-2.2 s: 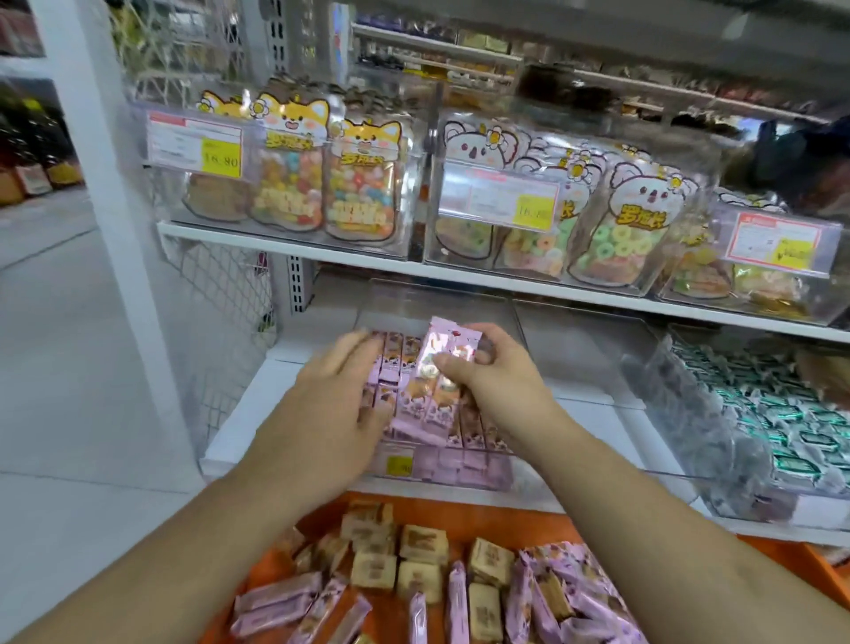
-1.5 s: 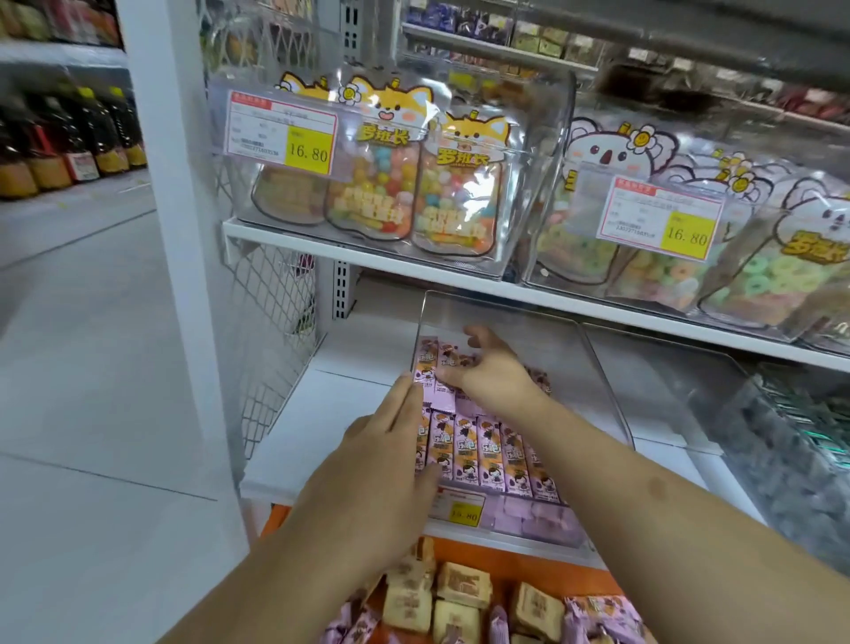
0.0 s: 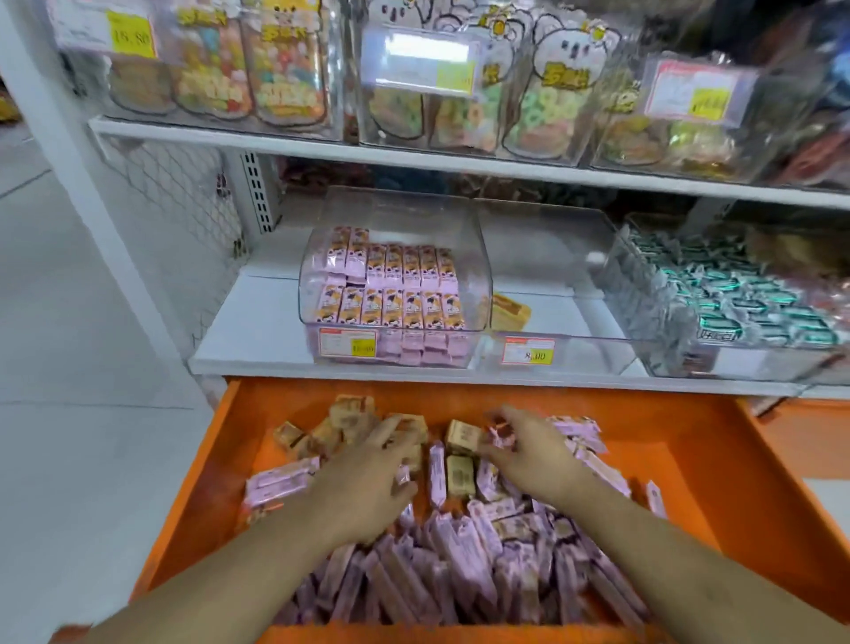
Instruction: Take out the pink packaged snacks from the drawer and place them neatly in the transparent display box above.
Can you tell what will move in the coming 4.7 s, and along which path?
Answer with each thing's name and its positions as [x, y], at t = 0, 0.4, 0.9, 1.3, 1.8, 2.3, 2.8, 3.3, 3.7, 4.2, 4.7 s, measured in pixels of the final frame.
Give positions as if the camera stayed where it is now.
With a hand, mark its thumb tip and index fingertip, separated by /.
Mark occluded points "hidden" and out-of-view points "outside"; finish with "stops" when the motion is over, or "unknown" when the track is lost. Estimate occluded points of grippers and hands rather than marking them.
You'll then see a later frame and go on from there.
pink snack packet: [404, 494] [404, 494] [405, 497] [429, 464] [454, 408] [449, 366] [437, 366] [425, 339] [407, 296] [387, 272] [386, 257]
pink snack packet: [494, 458] [492, 453] [494, 454] [476, 451] [490, 411] [477, 362] [464, 364] [452, 337] [432, 295] [409, 250] [413, 242]
left hand: [418, 479]/[420, 421] [414, 497]/[418, 447] [406, 495]/[408, 474] [435, 477]/[432, 430] [460, 418]/[442, 357] [440, 356]/[438, 334] [453, 379]/[449, 346] [453, 346]/[421, 312] [428, 299]/[417, 287] [381, 313]/[374, 296] [379, 315]/[378, 288]
right hand: [482, 448]/[487, 423] [490, 462]/[493, 424] [486, 464]/[486, 420] [473, 472]/[473, 422] [485, 426]/[487, 380] [471, 369]/[478, 327] [458, 361]/[472, 313] [420, 399]/[417, 313] [401, 348]/[394, 262] [395, 281]/[395, 255] [384, 268]/[394, 241]

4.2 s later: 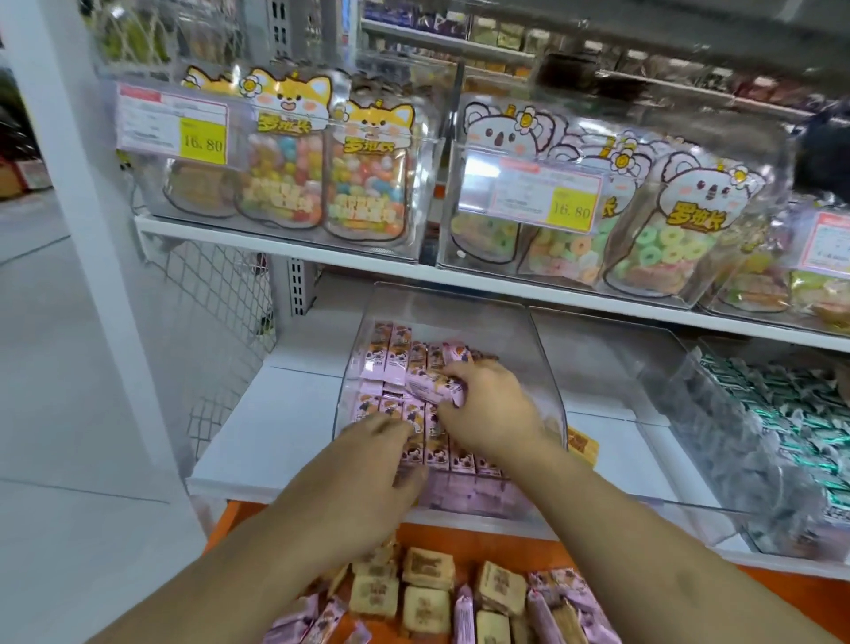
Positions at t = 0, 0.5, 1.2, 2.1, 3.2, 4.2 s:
pink snack packet: [432, 386] [431, 367] [417, 369] [417, 353] stops
pink snack packet: [458, 361] [462, 352] [440, 368] [437, 353] stops
left hand: [432, 457]/[421, 426] [429, 458]/[426, 416] [429, 464]/[425, 416] [442, 498]/[435, 430] outside outside
right hand: [443, 401]/[442, 366] [429, 384]/[442, 350] [430, 397]/[424, 355] [442, 409]/[442, 358] outside outside/[645, 608]

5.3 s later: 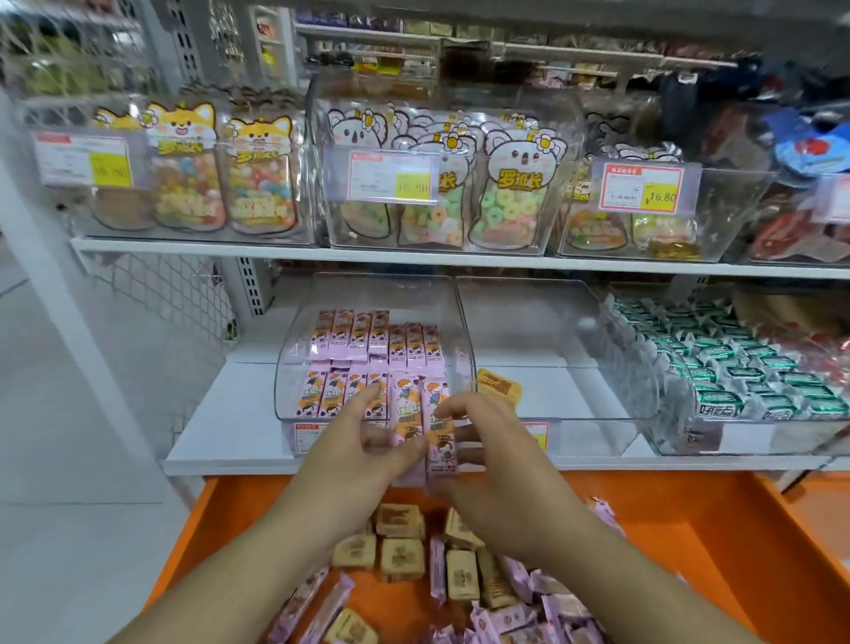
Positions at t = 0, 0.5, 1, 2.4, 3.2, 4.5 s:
pink snack packet: [408, 422] [404, 356] [398, 352] [399, 336] [395, 327] [395, 327]
pink snack packet: [440, 428] [428, 356] [416, 351] [417, 327] stops
left hand: [428, 430]/[388, 373] [406, 367]/[393, 334] [397, 352]/[395, 327] [385, 354]/[391, 315] [422, 392]/[423, 348] outside/[457, 636]
right hand: [428, 480]/[430, 417] [413, 368]/[421, 329] [416, 362]/[414, 325] [385, 346]/[403, 321] [443, 393]/[436, 358] [570, 608]/[581, 601]

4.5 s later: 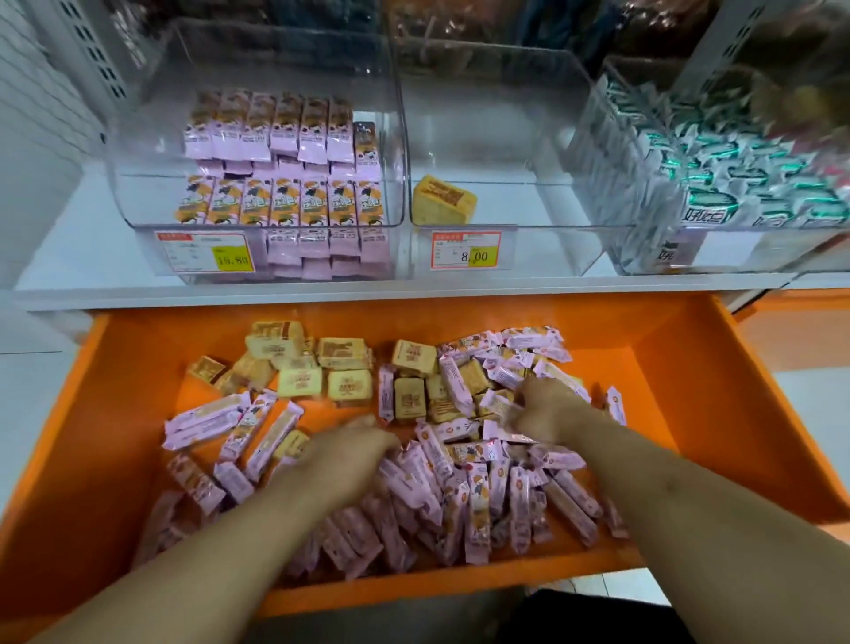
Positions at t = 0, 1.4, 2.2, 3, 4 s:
pink snack packet: [396, 478] [327, 222] [364, 128] stops
pink snack packet: [502, 406] [386, 236] [442, 177] [436, 180] [365, 150]
left hand: [383, 481]/[398, 448] [342, 235]/[324, 135] [383, 139]/[372, 89] [375, 148]/[362, 102] [391, 186]/[369, 73]
right hand: [510, 420]/[522, 414] [378, 205]/[369, 195] [453, 169]/[439, 161] [450, 170]/[437, 162] [438, 155]/[422, 147]

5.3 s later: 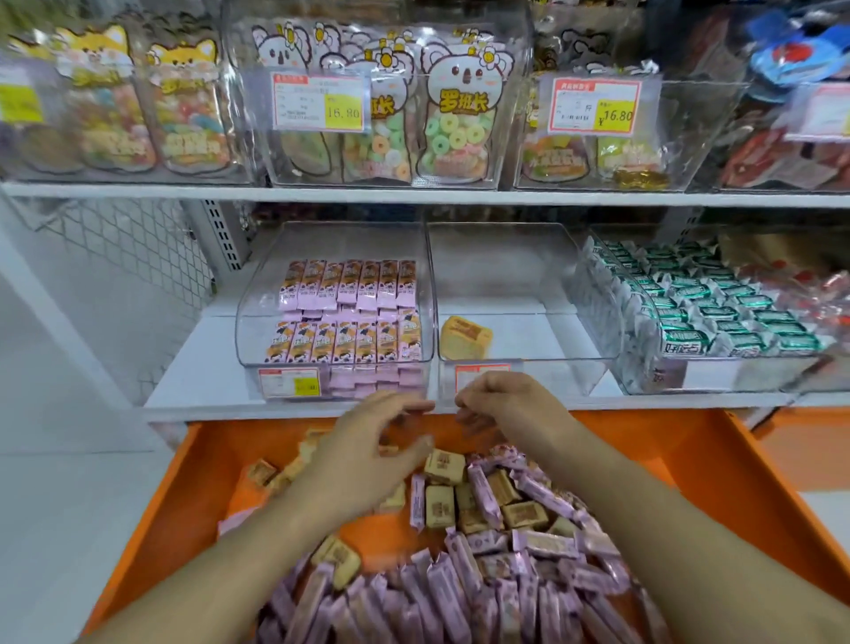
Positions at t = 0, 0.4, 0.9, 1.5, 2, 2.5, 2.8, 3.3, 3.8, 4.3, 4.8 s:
pink snack packet: hidden [461, 560] [466, 562] [391, 463] [333, 427] [345, 397] [319, 380] [268, 302] [270, 334] [270, 329] [273, 325]
pink snack packet: [485, 494] [485, 494] [479, 486] [430, 445] [363, 401] [357, 370] [326, 368] [278, 309] [289, 335] [292, 322] [292, 320]
left hand: [432, 440]/[436, 407] [450, 540]/[450, 506] [461, 543]/[441, 555] [395, 422]/[394, 441] [347, 364]/[346, 403] [345, 409]/[347, 381] [326, 371]/[301, 345] [260, 319]/[260, 282] [247, 340]/[255, 285] [236, 321]/[242, 264] [237, 325]/[251, 275]
right hand: [467, 398]/[464, 410] [481, 486]/[487, 484] [486, 506]/[496, 511] [446, 506]/[438, 450] [374, 435]/[376, 390] [357, 409]/[364, 323] [320, 434]/[303, 342] [267, 336]/[271, 287] [281, 340]/[277, 310] [265, 352]/[281, 290] [256, 353]/[267, 290]

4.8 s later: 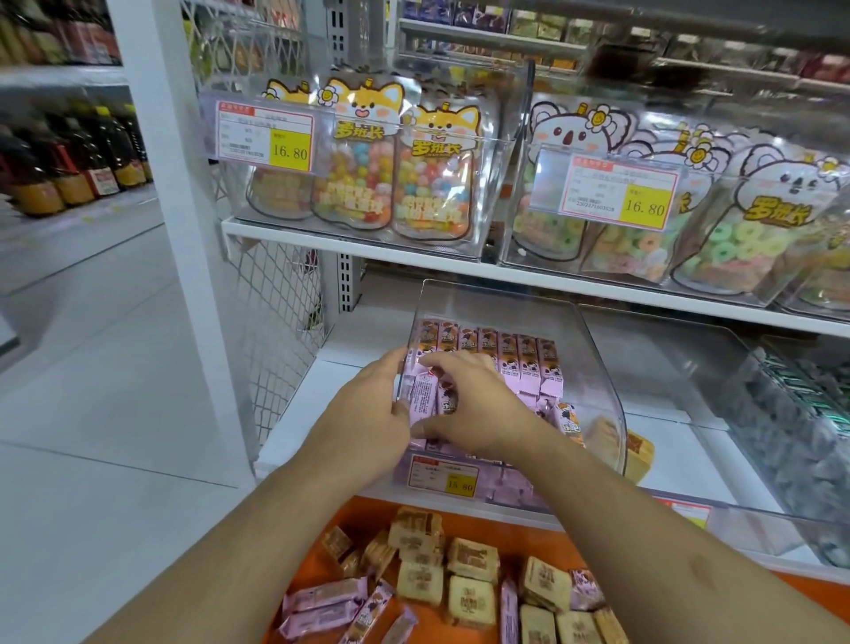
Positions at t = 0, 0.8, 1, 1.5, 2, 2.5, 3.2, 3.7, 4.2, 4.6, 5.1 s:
pink snack packet: [448, 396] [443, 387] [453, 389] [442, 413] stops
pink snack packet: hidden hidden hidden hidden hidden outside outside outside [562, 574] [582, 587] [565, 589]
pink snack packet: hidden hidden hidden hidden hidden outside outside outside [644, 606] [649, 620] [633, 622]
left hand: [400, 396]/[424, 343] [405, 398]/[420, 339] [407, 395]/[419, 335] [411, 402]/[427, 342] [405, 489]/[390, 419] outside outside [604, 629]/[572, 570] [555, 542]/[573, 538] [579, 553]/[588, 541] [611, 637]/[594, 558]
right hand: [406, 428]/[419, 354] [406, 406]/[420, 376] [428, 402]/[434, 363] [430, 434]/[440, 376] [509, 554]/[510, 505] outside outside outside/[613, 570] [648, 556]/[628, 494] [600, 538]/[631, 507] [609, 556]/[617, 499]

